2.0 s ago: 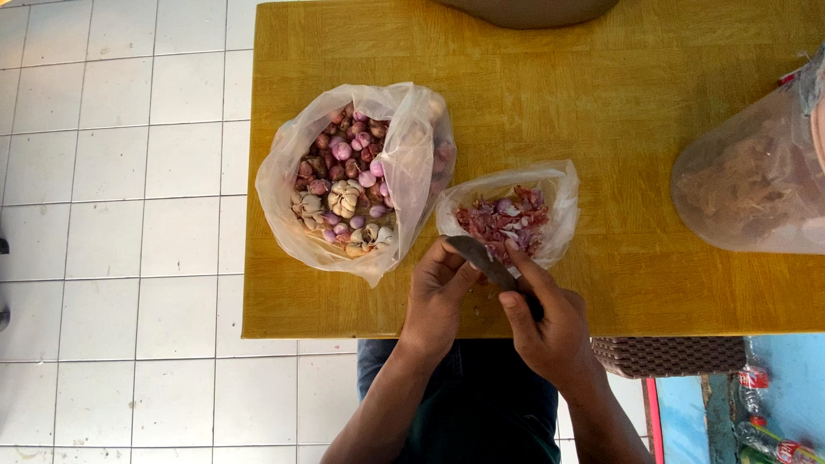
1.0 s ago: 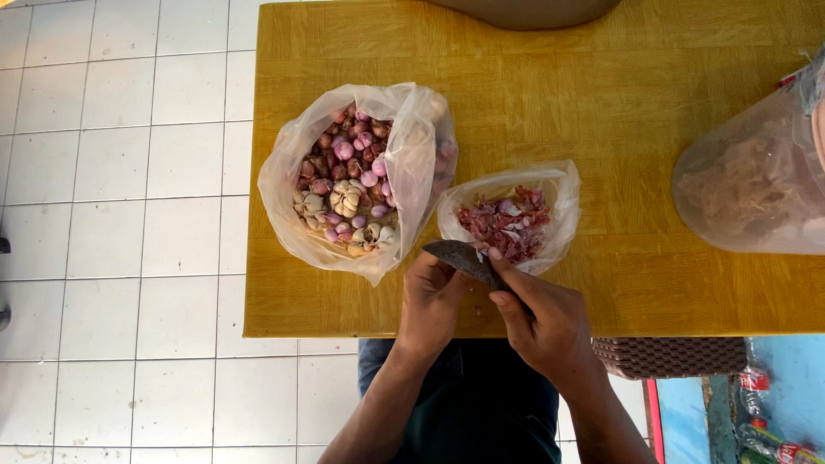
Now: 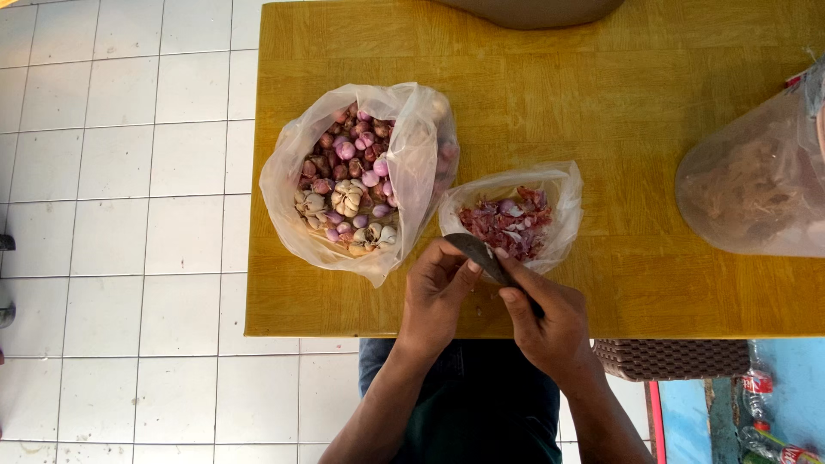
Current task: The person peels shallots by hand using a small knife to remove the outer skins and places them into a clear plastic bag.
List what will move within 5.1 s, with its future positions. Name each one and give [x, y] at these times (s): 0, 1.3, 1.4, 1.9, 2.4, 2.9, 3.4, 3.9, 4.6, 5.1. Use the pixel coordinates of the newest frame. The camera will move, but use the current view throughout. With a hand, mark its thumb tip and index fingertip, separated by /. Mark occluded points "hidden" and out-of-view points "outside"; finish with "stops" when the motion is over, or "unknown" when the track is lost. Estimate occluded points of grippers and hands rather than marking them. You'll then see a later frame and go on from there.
small purple shallot: hidden hidden hidden [480, 255] [482, 258] [484, 261] [481, 274] [483, 263] stops
left hand: [478, 262]/[480, 255] [474, 259]/[476, 244] [472, 263]/[476, 245] [476, 261]/[476, 245] [478, 270]/[479, 245] [482, 271]/[480, 250] [482, 273]/[480, 251] [484, 276]/[480, 255] [482, 272]/[473, 245] [477, 271]/[468, 240]

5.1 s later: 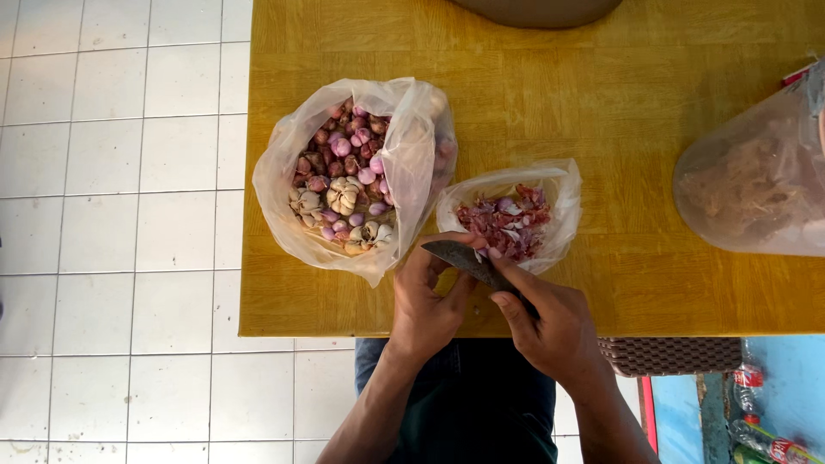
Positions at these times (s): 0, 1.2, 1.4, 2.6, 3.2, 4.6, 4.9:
small dark-bladed knife: [480, 268] [481, 263] [503, 265] [483, 265] [490, 267] [484, 263] [488, 260]
right hand: [491, 296]/[496, 253] [495, 290]/[498, 252] [512, 284]/[495, 254] [495, 293]/[495, 252] [504, 297]/[509, 245] [494, 291]/[493, 247] [500, 287]/[492, 252]

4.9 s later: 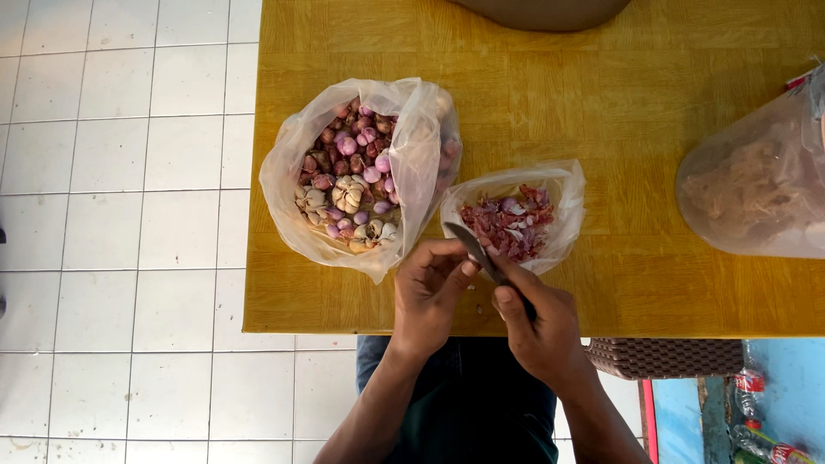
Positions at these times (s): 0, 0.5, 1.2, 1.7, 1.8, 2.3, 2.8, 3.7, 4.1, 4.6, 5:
small dark-bladed knife: [487, 262] [484, 262] [486, 263] [481, 263] [483, 265] [498, 261] [490, 261] [482, 271] [476, 271] [479, 275] [503, 268]
left hand: [471, 264]/[472, 245] [474, 264]/[471, 248] [475, 267]/[472, 249] [474, 264]/[477, 242] [479, 268]/[480, 245] [473, 265]/[474, 239] [478, 268]/[471, 238] [476, 266]/[481, 239] [479, 270]/[477, 247] [486, 272]/[481, 250] [490, 277]/[481, 254]
right hand: [499, 288]/[491, 253] [495, 291]/[494, 249] [497, 290]/[493, 254] [494, 291]/[496, 251] [493, 290]/[497, 250] [507, 285]/[498, 248] [500, 288]/[494, 250] [497, 294]/[505, 242] [493, 297]/[499, 246] [492, 301]/[500, 254] [513, 285]/[498, 257]

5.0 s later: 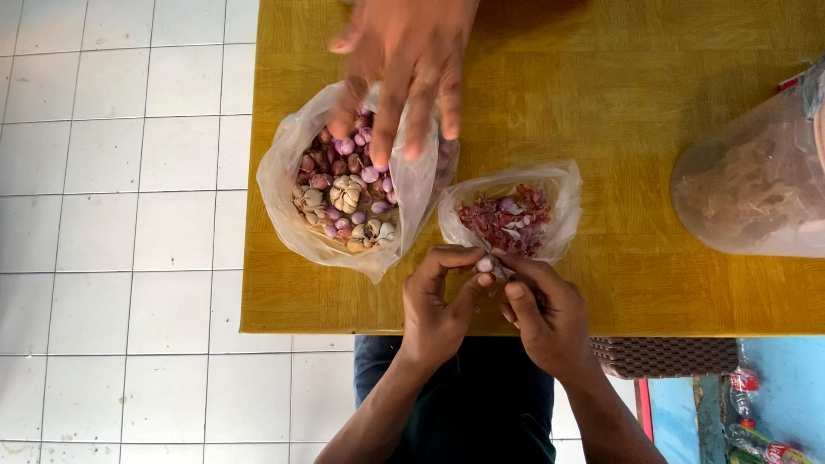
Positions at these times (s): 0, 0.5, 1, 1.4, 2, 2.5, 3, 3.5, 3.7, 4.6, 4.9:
small dark-bladed knife: [503, 268] [507, 217] [511, 222] [509, 229] [497, 255] [498, 261] [501, 251] [462, 269] [459, 269] [463, 278] [456, 273]
small purple shallot: [485, 264] [462, 251] [461, 247] [459, 244] [487, 260] [489, 266] [477, 255] [462, 246] stops
left hand: [489, 277]/[480, 254] [461, 260]/[461, 243] [457, 254]/[463, 235] [456, 251]/[465, 237] [481, 267]/[485, 249] [476, 260]/[485, 255] [468, 254]/[475, 247] [454, 255]/[462, 234] [461, 262]/[464, 240] [454, 252]/[471, 238] [457, 261]/[467, 237]
right hand: [512, 285]/[498, 257] [520, 251]/[523, 218] [517, 251]/[520, 235] [519, 258]/[530, 232] [489, 278]/[497, 252] [489, 282]/[497, 262] [496, 272]/[502, 262] [476, 294]/[487, 236] [474, 295]/[484, 237] [476, 304]/[478, 249] [473, 300]/[480, 241]

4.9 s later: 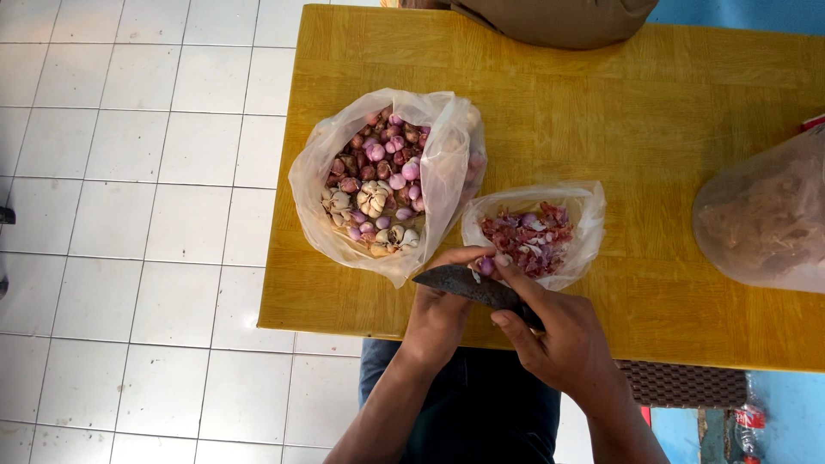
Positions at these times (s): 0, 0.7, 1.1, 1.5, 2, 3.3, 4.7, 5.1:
small dark-bladed knife: [476, 289] [475, 285] [476, 287] [476, 277] [484, 285] [512, 267] [518, 234] [526, 232]
small purple shallot: [486, 266] [480, 263] [477, 261] [478, 260] [479, 258] [485, 262] [471, 251] [447, 256]
left hand: [477, 277]/[487, 254] [474, 273]/[483, 262] [463, 266]/[478, 256] [469, 268]/[483, 263] [464, 263]/[472, 253] [474, 265]/[488, 251] [463, 253]/[475, 238] [445, 264]/[447, 246]
right hand: [490, 316]/[501, 259] [488, 311]/[494, 265] [489, 314]/[501, 259] [488, 306]/[493, 260] [494, 313]/[508, 256] [518, 289]/[515, 247] [526, 267]/[526, 260] [535, 269]/[542, 259]

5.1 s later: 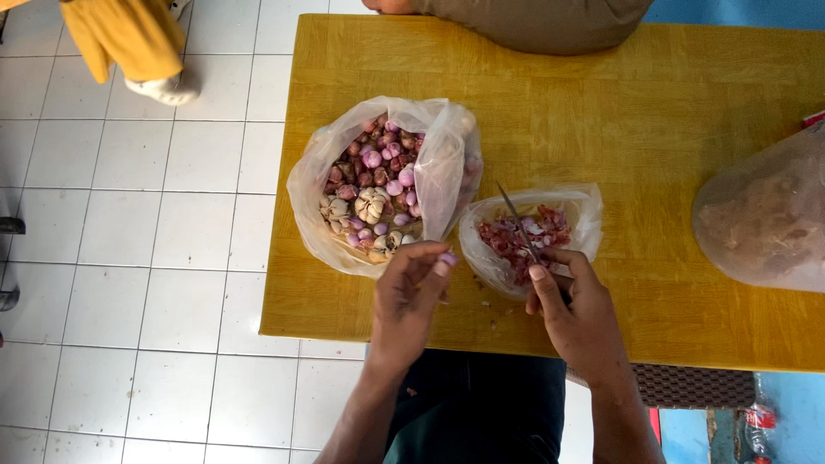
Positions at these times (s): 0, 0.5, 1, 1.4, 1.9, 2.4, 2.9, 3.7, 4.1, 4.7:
small dark-bladed knife: [525, 236] [524, 242] [531, 240] [526, 240] [524, 244] [503, 282] [515, 276] [486, 286] [479, 293] [516, 252]
small purple shallot: [446, 260] [405, 223] hidden hidden hidden hidden hidden hidden hidden hidden
small reddish-brown shallot: hidden hidden hidden hidden [389, 222] [476, 272] [498, 276] [495, 267] [493, 275] [484, 279]
left hand: [445, 268]/[447, 250] [385, 227]/[383, 218] [379, 176]/[388, 170] [381, 180]/[370, 166] [387, 233]/[385, 210] [473, 283]/[474, 261] [487, 274]/[502, 253] [491, 280]/[502, 254] [488, 288]/[498, 260] [479, 287]/[489, 266]
right hand: [534, 272]/[542, 262] [530, 268]/[542, 246] [535, 266]/[542, 260] [530, 266]/[535, 248] [524, 275]/[532, 258] [487, 304]/[500, 273] [498, 298]/[502, 279] [499, 315]/[520, 259] [492, 323]/[509, 276] [527, 284]/[522, 262]

